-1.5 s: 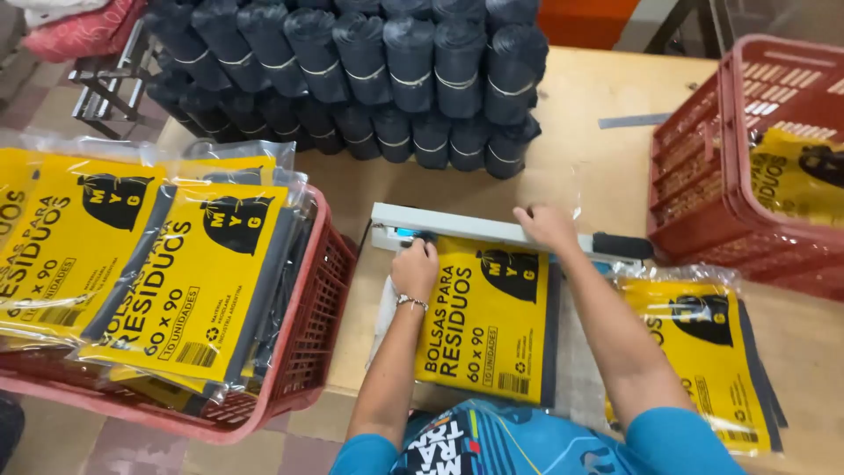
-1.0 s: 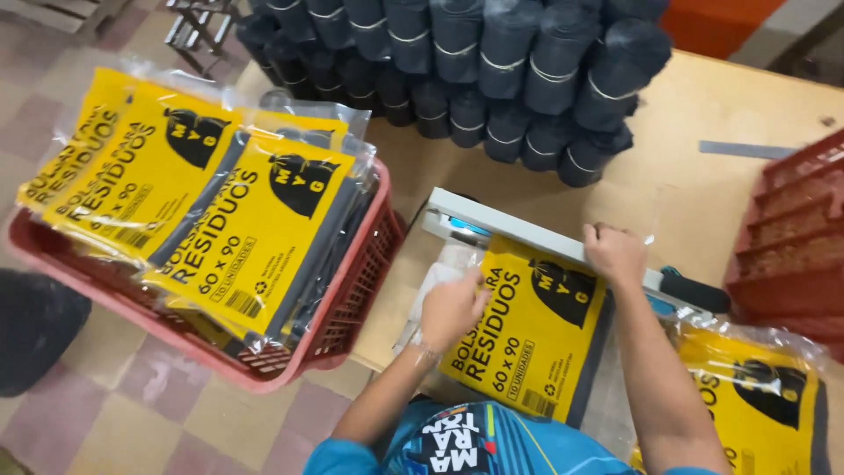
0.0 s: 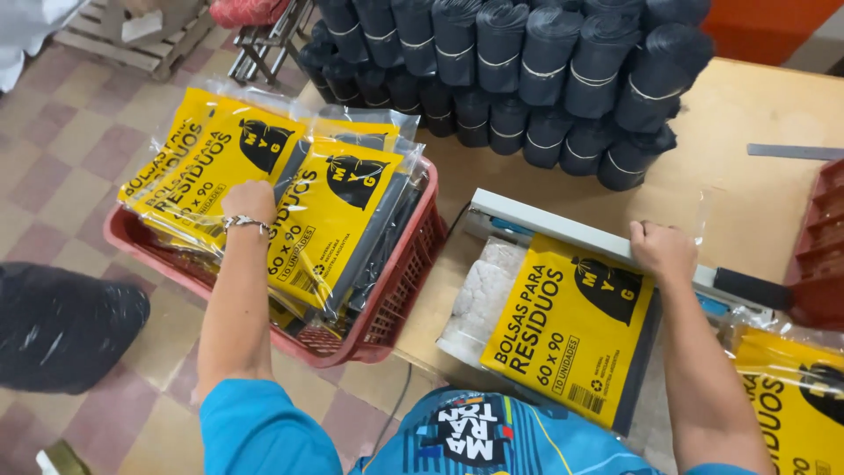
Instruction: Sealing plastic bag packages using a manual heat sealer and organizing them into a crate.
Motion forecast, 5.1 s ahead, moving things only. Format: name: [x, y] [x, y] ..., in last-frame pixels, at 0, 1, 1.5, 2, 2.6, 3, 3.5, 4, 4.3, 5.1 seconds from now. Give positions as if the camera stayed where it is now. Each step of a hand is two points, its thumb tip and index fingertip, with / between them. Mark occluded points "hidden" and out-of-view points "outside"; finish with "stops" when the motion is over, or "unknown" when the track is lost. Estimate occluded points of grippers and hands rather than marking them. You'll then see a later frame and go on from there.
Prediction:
heat sealer lever arm with black grip: [622, 251] [654, 221] [654, 221] [654, 221] [654, 221] [654, 221] [654, 221] [640, 232] [621, 242] [623, 241]
yellow trash bag package: [574, 330] [573, 328] [775, 402] [823, 423] stops
yellow trash bag package: [224, 169] [258, 142] hidden hidden [585, 342] [574, 341] [564, 319] [564, 321] [564, 324] [571, 317]
left hand: [264, 205]/[263, 214] [275, 195]/[266, 196] unknown
right hand: [638, 222]/[641, 241] [644, 332]/[644, 326] outside [695, 359]/[715, 305] [633, 346]/[617, 322] [645, 317]/[649, 319] [660, 280]/[663, 291] [645, 208]/[660, 225] [643, 226]/[649, 235] [646, 229]/[641, 232]

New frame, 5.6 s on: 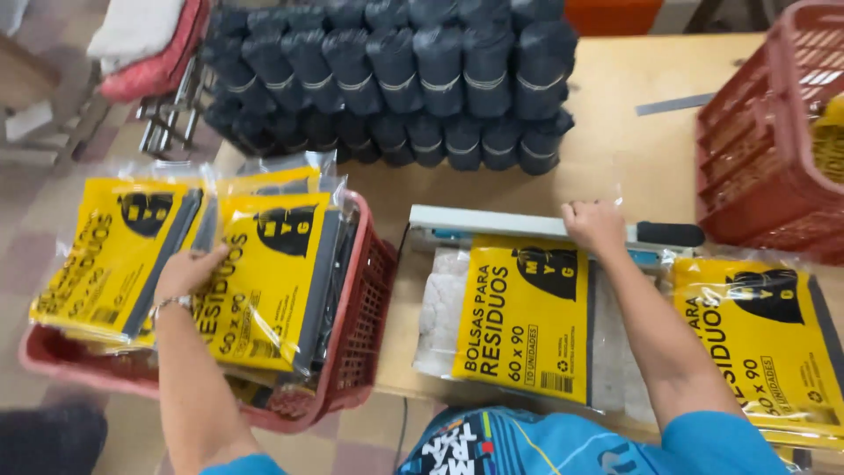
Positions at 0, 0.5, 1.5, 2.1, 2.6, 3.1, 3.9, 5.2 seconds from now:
heat sealer lever arm with black grip: [554, 226] [575, 206] [575, 206] [575, 206] [575, 206] [560, 217] [551, 226] [579, 210]
yellow trash bag package: [525, 317] [525, 317] [749, 345] stops
yellow trash bag package: [264, 280] [265, 278] [405, 317] [552, 325] [537, 313] [530, 312] [532, 307] [550, 318]
left hand: [240, 251]/[213, 262] [204, 246]/[206, 254] [296, 327]/[288, 334] [470, 287]/[468, 291] [468, 258]/[464, 265] [462, 254]/[459, 259] [491, 288]/[477, 294] [489, 287]/[486, 292]
right hand: [563, 205]/[571, 212] [575, 242]/[579, 240] [669, 334]/[712, 287] [590, 313]/[600, 310] [597, 254]/[603, 261] [561, 195]/[576, 204] [567, 210]/[569, 215] [588, 271]/[591, 261]

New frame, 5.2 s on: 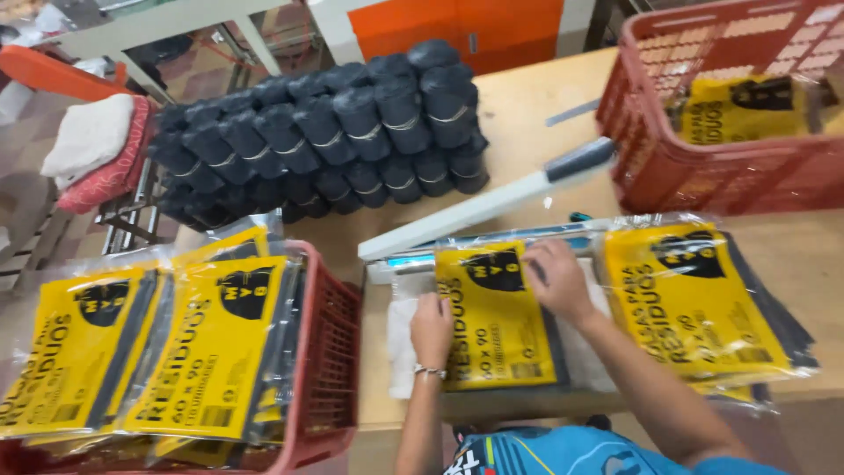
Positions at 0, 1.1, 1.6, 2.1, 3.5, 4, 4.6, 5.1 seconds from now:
stack of yellow trash bag packages: [699, 309] [675, 300] [682, 316] [689, 329] [700, 107] [693, 118] stops
yellow trash bag package: [211, 346] [211, 346] [211, 346] [211, 346] [211, 346] [211, 346] [229, 336] [229, 342]
left hand: [444, 300]/[443, 306] [668, 322]/[640, 312] [672, 316]/[659, 323] [680, 319]/[672, 327] [704, 107]/[673, 86] [689, 312]/[681, 290] [294, 322]/[254, 320] [281, 328]/[283, 330]
right hand: [525, 264]/[525, 255] [726, 286]/[753, 274] [749, 329]/[730, 323] [751, 348]/[734, 343] [758, 136]/[758, 122] unknown

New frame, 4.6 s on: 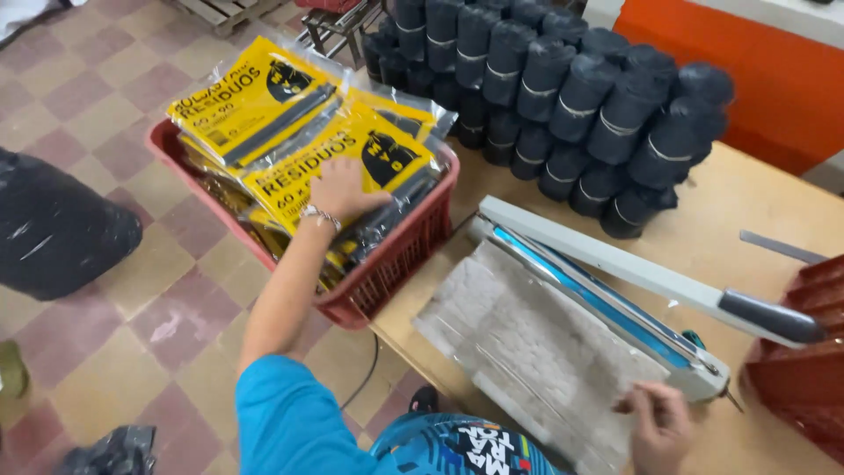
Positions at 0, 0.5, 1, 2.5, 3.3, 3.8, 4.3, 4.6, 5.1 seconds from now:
heat sealer lever arm with black grip: [640, 270] [640, 270] [640, 270] [640, 270] [595, 281] [603, 286] [599, 281] [603, 277] [625, 266]
yellow trash bag package: [340, 174] [329, 175] [369, 222] [531, 340] [532, 341] [533, 337] stops
left hand: [391, 205]/[365, 178] [377, 201]/[377, 204] [423, 254]/[425, 253] [517, 253]/[511, 255] [515, 263]/[510, 256] [364, 148]/[355, 141] [335, 126]/[315, 130] [343, 117]/[323, 123] [346, 122]/[338, 123]
right hand: [638, 393]/[634, 389] [490, 344]/[484, 343] [491, 334]/[491, 286] [635, 306]/[646, 312] [610, 261]/[619, 276] [615, 261]/[619, 275] [615, 258]/[619, 277] [621, 258]/[623, 270] [594, 326]/[609, 342]

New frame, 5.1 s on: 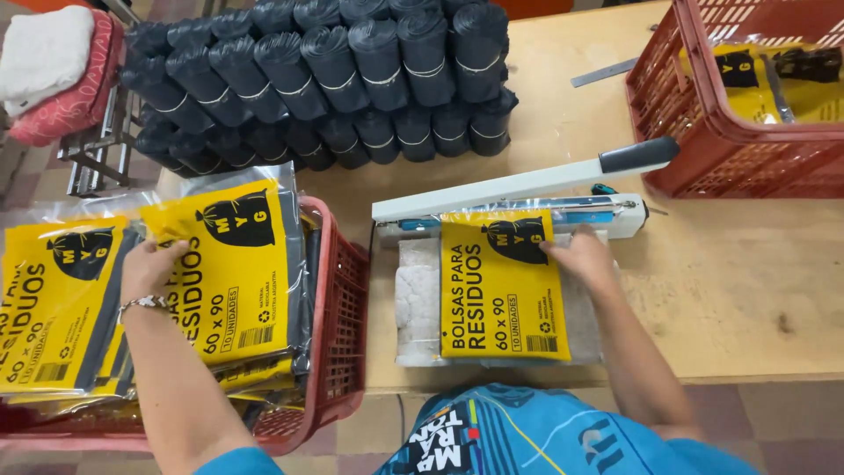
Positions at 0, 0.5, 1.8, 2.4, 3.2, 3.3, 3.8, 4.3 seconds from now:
heat sealer lever arm with black grip: [525, 181] [525, 181] [525, 181] [524, 180] [518, 204] [521, 204] [521, 199] [528, 202]
yellow trash bag package: [501, 284] [521, 291] [666, 242] stops
yellow trash bag package: [224, 274] [282, 259] [512, 302] [502, 290] stops
left hand: [186, 242]/[178, 248] [196, 253]/[179, 252] [439, 250]/[437, 253] [430, 235]/[426, 239] [430, 286]/[414, 276] [365, 288]/[354, 284] [173, 309]/[123, 287] [168, 308]/[131, 303]
right hand: [538, 244]/[558, 246] [579, 265]/[587, 262] [561, 225]/[563, 233] [502, 161]/[522, 164] [518, 186]/[523, 186] [519, 184]/[522, 186] [521, 181]/[524, 186] [526, 182]/[530, 186]

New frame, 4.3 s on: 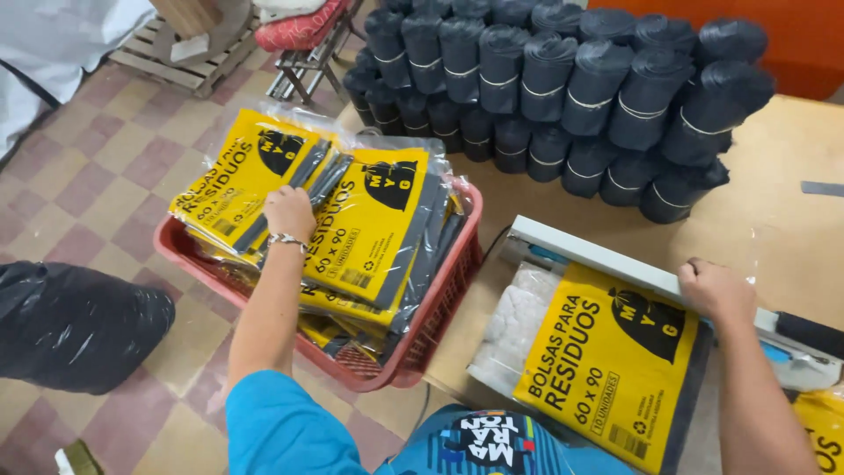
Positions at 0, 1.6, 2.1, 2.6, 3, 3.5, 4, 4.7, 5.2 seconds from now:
heat sealer lever arm with black grip: [679, 288] [694, 262] [694, 262] [694, 262] [694, 262] [694, 262] [677, 268] [668, 284] [670, 284]
yellow trash bag package: [613, 367] [809, 467] outside outside stops
yellow trash bag package: [248, 182] [307, 203] [427, 263] [622, 361] [591, 366] [595, 357] [591, 357] [609, 357] [609, 357]
left hand: [313, 217]/[291, 200] [305, 197]/[299, 195] unknown
right hand: [690, 267]/[688, 272] outside outside [705, 391]/[720, 365] [690, 337]/[691, 337] [702, 318]/[706, 322] [681, 235]/[698, 245] [691, 266]/[683, 273] [691, 263]/[685, 276]

